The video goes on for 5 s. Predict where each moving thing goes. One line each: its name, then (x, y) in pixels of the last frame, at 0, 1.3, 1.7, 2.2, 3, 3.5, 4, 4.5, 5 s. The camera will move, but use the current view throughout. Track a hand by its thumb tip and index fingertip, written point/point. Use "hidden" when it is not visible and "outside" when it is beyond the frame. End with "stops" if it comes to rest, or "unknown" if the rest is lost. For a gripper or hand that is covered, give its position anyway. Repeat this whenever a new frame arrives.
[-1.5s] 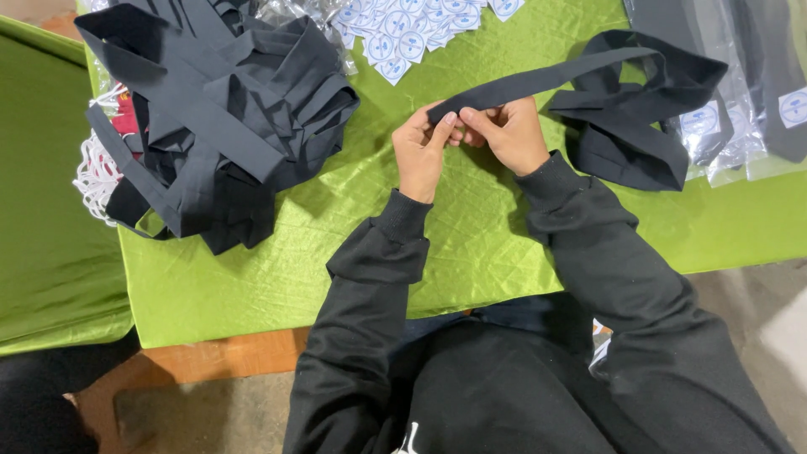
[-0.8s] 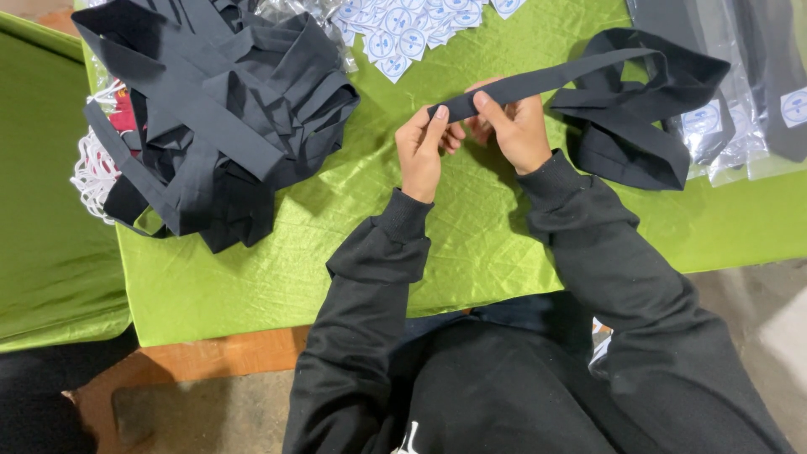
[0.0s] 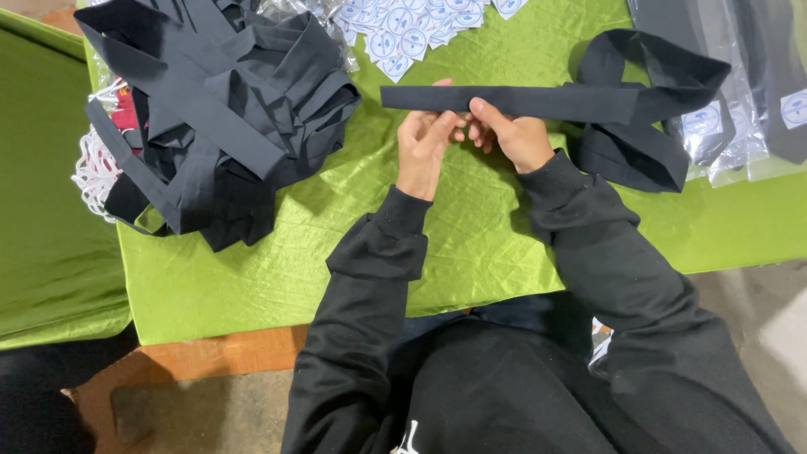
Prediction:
black necktie: (612, 107) (608, 110) (601, 110) (599, 102) (606, 97) (544, 80) (530, 104) (435, 142) (394, 114)
left hand: (449, 112)/(448, 99) (442, 111)/(463, 120) (441, 108)/(458, 122) (459, 123)/(435, 101) (397, 95)/(421, 107) (238, 96)/(237, 92) (300, 133)/(277, 131) (391, 102)/(370, 58) (258, 36)/(238, 16)
right hand: (475, 102)/(472, 124) (481, 95)/(468, 134) (476, 97)/(473, 125) (516, 78)/(508, 117) (526, 67)/(546, 24) (566, 83)/(566, 70) (536, 115)/(532, 92) (465, 176)/(435, 117) (484, 197)/(464, 181)

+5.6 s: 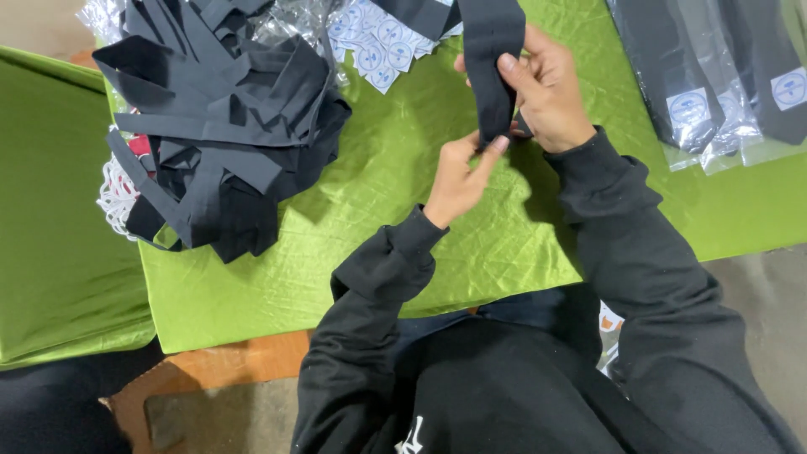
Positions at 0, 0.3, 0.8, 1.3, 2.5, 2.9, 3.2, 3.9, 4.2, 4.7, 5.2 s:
black necktie: (489, 44) (374, 73) (389, 93) (419, 76) (403, 79) (402, 80) (402, 80) (407, 82) (408, 85) stops
left hand: (507, 144)/(516, 130) (382, 98)/(395, 105) (378, 100)/(397, 62) (455, 122)/(454, 133) (433, 106)/(437, 100) (432, 104)/(436, 97) (438, 105)/(436, 93) (454, 117)/(453, 109) (453, 118)/(454, 116) (459, 120)/(463, 121) (435, 107)/(451, 110)
right hand: (498, 65)/(480, 27) (460, 154)/(437, 140) (436, 185)/(452, 181) (476, 102)/(491, 118) (489, 86)/(481, 135) (469, 122)/(476, 134) (473, 114)/(476, 137) (471, 111)/(477, 133) (457, 141)/(455, 113) (470, 122)/(489, 137) (474, 113)/(491, 141)

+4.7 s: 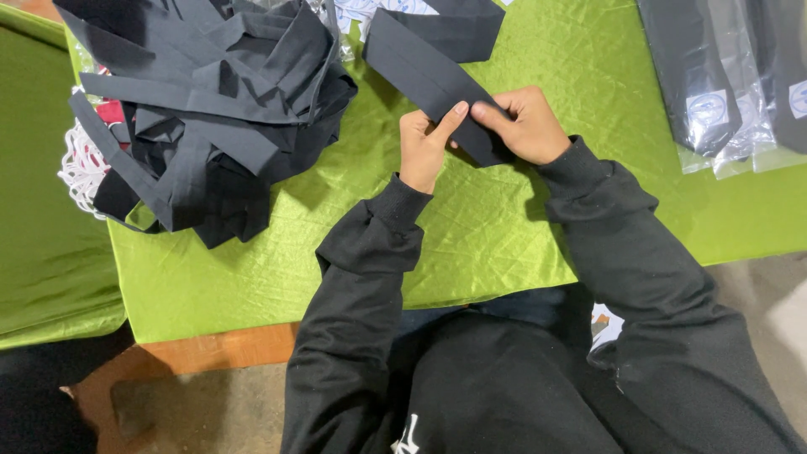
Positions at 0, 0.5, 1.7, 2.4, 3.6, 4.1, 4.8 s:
black necktie: (416, 68) (414, 71) (421, 72) (423, 70) (442, 76) (449, 77) (441, 91)
left hand: (463, 108)/(466, 109) (440, 92)/(455, 97) (448, 99)/(440, 125) (452, 102)/(462, 107) (458, 105)/(459, 100) (455, 103)/(438, 137) (454, 105)/(449, 86)
right hand: (474, 110)/(492, 128) (478, 101)/(494, 132) (475, 109)/(506, 126) (479, 97)/(493, 118) (483, 99)/(499, 129) (480, 104)/(496, 119) (454, 162)/(451, 136)

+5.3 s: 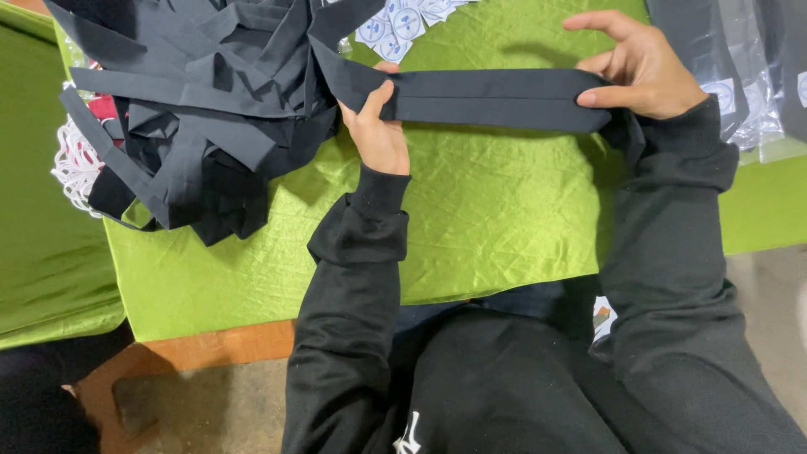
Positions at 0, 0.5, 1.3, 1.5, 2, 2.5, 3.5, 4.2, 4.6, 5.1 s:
black necktie: (435, 97) (433, 80) (455, 104) (460, 91) (454, 86) (461, 98) (480, 96) (480, 89) (472, 91) (470, 93)
left hand: (385, 82)/(339, 54) (330, 84)/(321, 47) (442, 102)/(428, 62) (429, 96)/(421, 60) (393, 90)/(403, 60) (449, 98)/(430, 83) (455, 99)/(437, 96) (432, 95)/(438, 81) (433, 100)/(371, 72) (429, 101)/(382, 66)
right hand: (578, 100)/(565, 26) outside (482, 106)/(483, 49) (536, 57)/(488, 83) (533, 63)/(517, 26) (498, 75)/(493, 67) (523, 61)/(500, 87) (535, 58)/(492, 83) (522, 67)/(479, 104) (502, 83)/(485, 111)

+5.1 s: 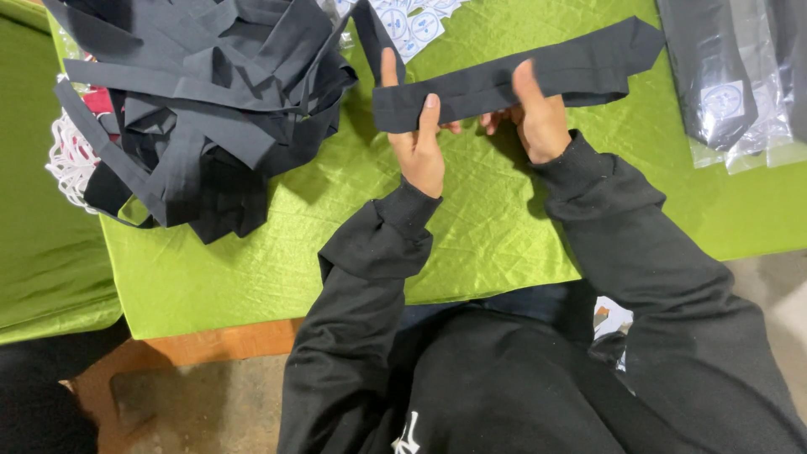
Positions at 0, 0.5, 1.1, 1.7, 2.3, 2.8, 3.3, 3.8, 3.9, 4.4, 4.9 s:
black necktie: (473, 92) (482, 99) (519, 95) (529, 93) (562, 80) (569, 78) (562, 89) (567, 87) (567, 96) (573, 89) (579, 97)
left hand: (432, 99)/(385, 63) (442, 101)/(443, 89) (457, 105)/(431, 61) (446, 100)/(443, 77) (459, 109)/(446, 75) (448, 100)/(435, 67) (450, 103)/(440, 70) (440, 100)/(455, 106) (453, 106)/(455, 98) (453, 104)/(446, 75) (449, 109)/(440, 82)
right hand: (506, 82)/(488, 110) (524, 64)/(497, 91) (492, 83)/(483, 129) (489, 97)/(478, 124) (539, 59)/(484, 76) (507, 81)/(484, 94) (489, 91)/(481, 107) (527, 70)/(480, 104) (492, 89)/(476, 118) (520, 71)/(487, 106) (494, 90)/(473, 104)

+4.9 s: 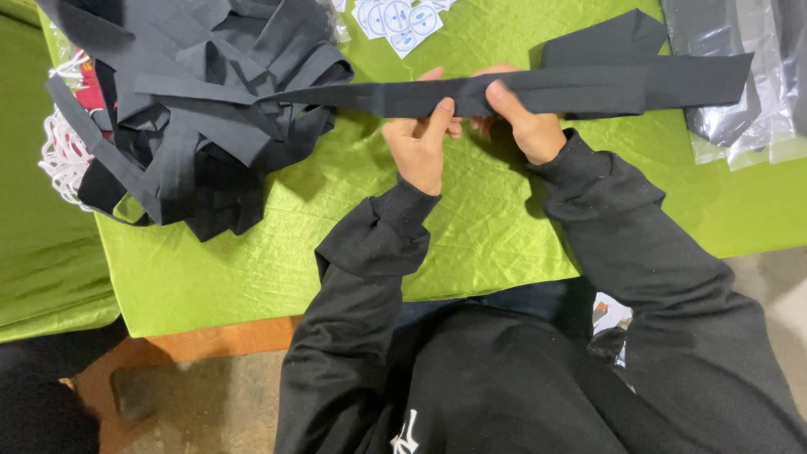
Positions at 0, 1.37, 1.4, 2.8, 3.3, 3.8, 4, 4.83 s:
black necktie: (580, 91) (593, 81) (592, 79) (604, 59) (611, 64) (616, 65) (618, 62) (623, 62)
left hand: (448, 103)/(439, 76) (455, 97)/(459, 83) (454, 96)/(459, 83) (457, 97)/(460, 81) (460, 97)/(467, 87) (464, 99)/(465, 82) stops
right hand: (494, 84)/(473, 98) (495, 75)/(488, 105) (509, 64)/(497, 98) (521, 61)/(507, 72) (475, 89)/(474, 111) (512, 59)/(487, 103) (482, 81)/(477, 95) (504, 64)/(486, 97)

